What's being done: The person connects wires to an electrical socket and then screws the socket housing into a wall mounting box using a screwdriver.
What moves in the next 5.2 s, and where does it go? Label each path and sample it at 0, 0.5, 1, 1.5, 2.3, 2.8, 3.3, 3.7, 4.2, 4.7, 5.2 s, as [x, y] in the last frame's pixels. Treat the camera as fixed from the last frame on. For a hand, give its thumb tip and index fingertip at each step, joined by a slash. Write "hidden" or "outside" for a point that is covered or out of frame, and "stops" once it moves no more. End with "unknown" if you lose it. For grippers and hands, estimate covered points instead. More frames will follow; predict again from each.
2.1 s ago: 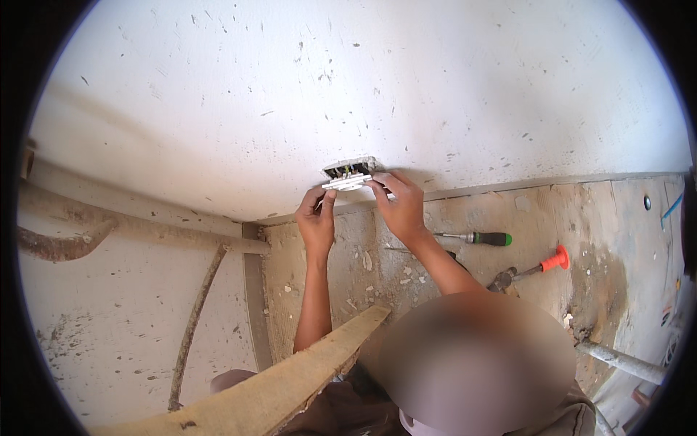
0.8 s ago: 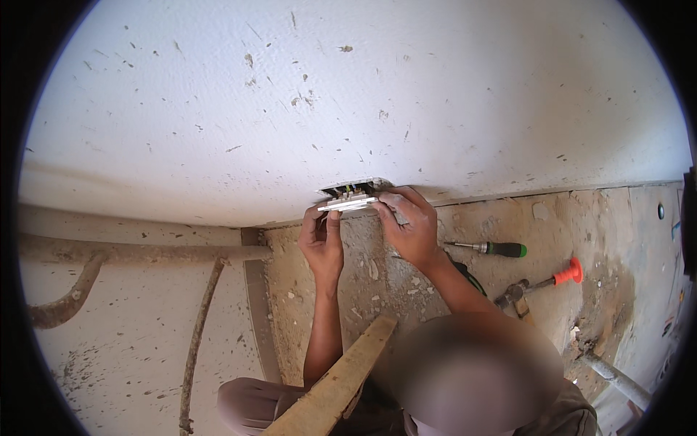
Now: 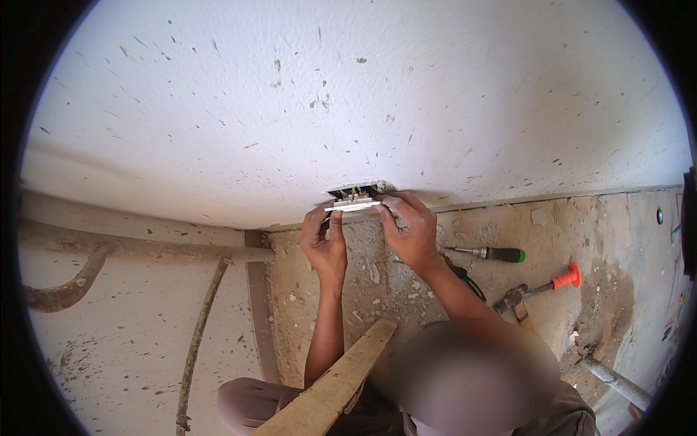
white electrical socket: [353, 204] [353, 203] [357, 202] [356, 203] [357, 205] [355, 198] [356, 196] [353, 193] [355, 192] [355, 187] [350, 193]
left hand: [337, 211]/[333, 206] [338, 210]/[333, 205] [338, 210]/[333, 208] [338, 210]/[333, 208] [342, 214]/[336, 206] [339, 203]/[339, 203] [338, 198]/[339, 202] [335, 198]/[335, 199] [334, 193]/[330, 202] [336, 191]/[350, 202] [335, 193]/[351, 204]
right hand: [383, 206]/[386, 200] [387, 205]/[388, 197] [391, 204]/[392, 197] [390, 205]/[391, 199] [388, 206]/[390, 199] [388, 202]/[390, 197] [386, 198]/[390, 197] stops

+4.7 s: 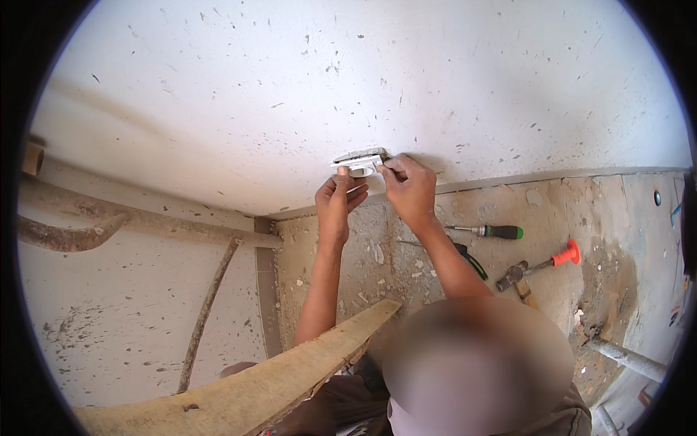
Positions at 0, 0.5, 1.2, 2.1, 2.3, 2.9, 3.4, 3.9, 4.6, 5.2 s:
white electrical socket: [358, 165] [354, 169] [353, 178] [358, 165] stops
black-handled screwdriver: hidden hidden hidden [430, 247] [430, 247] [422, 234] [397, 228] [399, 225] [399, 224] [385, 227]
green and black screwdriver: [486, 230] [486, 230] [486, 230] [475, 245] [483, 236] stops
right hand: [384, 168]/[387, 168] [383, 171]/[387, 169] [387, 185]/[387, 178] [490, 263]/[490, 244] [490, 254]/[494, 237] [437, 253]/[436, 238] [410, 250]/[404, 236] [414, 248]/[407, 233] [418, 244]/[406, 232] [403, 241]/[393, 242]

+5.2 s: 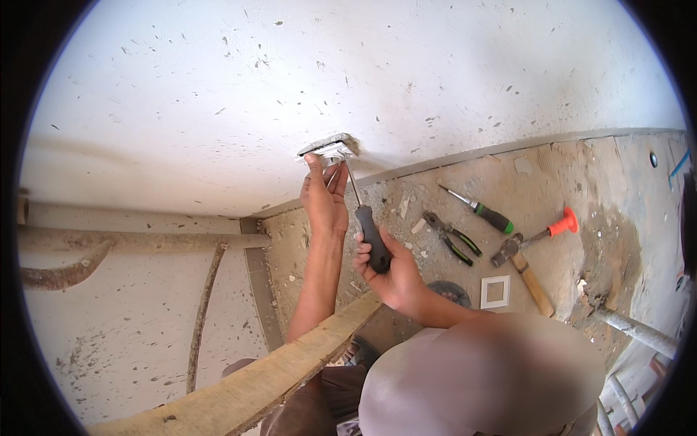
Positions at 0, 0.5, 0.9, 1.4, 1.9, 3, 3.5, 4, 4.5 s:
white electrical socket: [329, 150] [329, 149] [328, 149] [329, 149] [330, 148] [331, 161] [329, 161] [330, 167] [329, 157]
black-handled screwdriver: [364, 213] [361, 212] [360, 212] [360, 210] [361, 208] [366, 220] [367, 222] [354, 230] [344, 227]
right hand: [383, 226]/[372, 227] [374, 224]/[365, 229] [370, 220]/[363, 222] [371, 218]/[361, 219] [370, 216]/[361, 215] [378, 221]/[370, 226] [374, 234]/[372, 228] [362, 239]/[362, 232] [352, 236]/[350, 230]

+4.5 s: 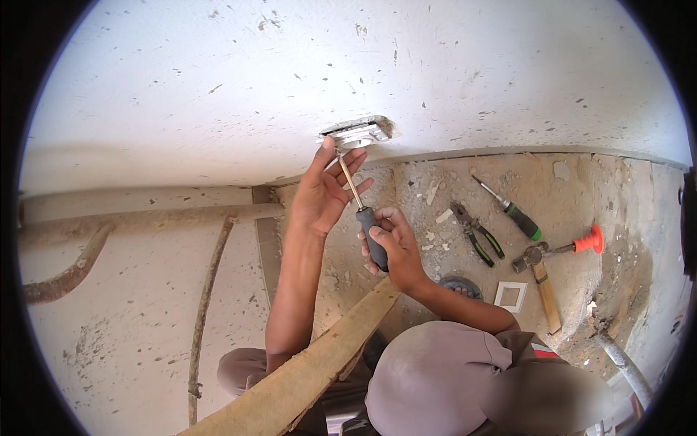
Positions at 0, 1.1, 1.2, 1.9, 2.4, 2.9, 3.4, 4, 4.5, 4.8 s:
white electrical socket: [355, 135] [358, 141] [359, 144] [366, 146] [371, 149] [372, 147] [371, 146] [363, 141] [361, 128] [361, 127]
black-handled screwdriver: [365, 215] [362, 214] [362, 215] [368, 219] [369, 218] [364, 220] [364, 221] [360, 215] [351, 206] [350, 204]
left hand: [324, 140]/[345, 145] [315, 145]/[346, 150] [318, 147]/[348, 151] [324, 150]/[358, 153] [334, 157]/[361, 155] [326, 149]/[364, 152] [327, 149]/[366, 153] [322, 141]/[360, 152] [318, 131]/[356, 145] [319, 130]/[356, 143]
right hand: [373, 229]/[372, 220] [369, 227]/[365, 218] [370, 228]/[367, 218] [373, 231]/[374, 227] [374, 229]/[376, 224] [370, 237]/[368, 228] [371, 234]/[369, 225] [371, 216]/[356, 220] [359, 210]/[348, 211] [358, 209]/[348, 209]

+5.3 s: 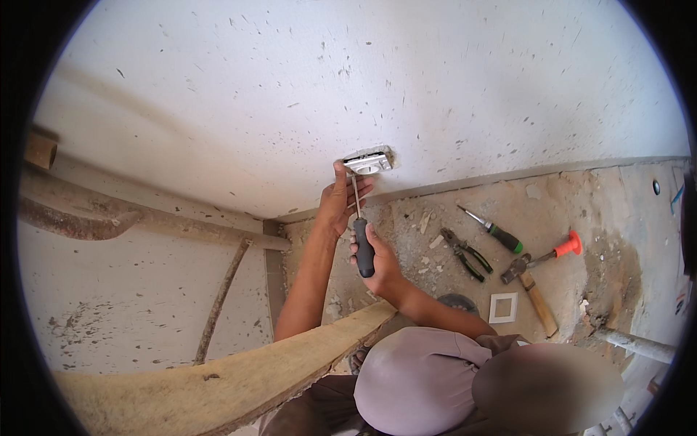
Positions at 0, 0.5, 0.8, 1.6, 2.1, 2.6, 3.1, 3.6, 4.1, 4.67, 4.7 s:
black-handled screwdriver: [359, 223] [359, 223] [360, 224] [358, 224] [357, 224] [409, 212] [400, 162] [411, 174] [404, 219] stops
left hand: [335, 162]/[362, 178] [336, 161]/[363, 178] [334, 161]/[361, 178] [337, 159]/[362, 176] [336, 160]/[361, 177] [333, 160]/[359, 176] [336, 159]/[361, 178] [358, 157]/[366, 175] stops
right hand: [370, 223]/[356, 229] [368, 223]/[356, 229] [369, 223]/[357, 228] [366, 225]/[355, 229] [369, 224]/[353, 229] [387, 215]/[390, 217] [386, 159]/[394, 167] [400, 180]/[410, 176] [407, 233]/[409, 213] [400, 228]/[404, 208] [400, 228]/[404, 208]

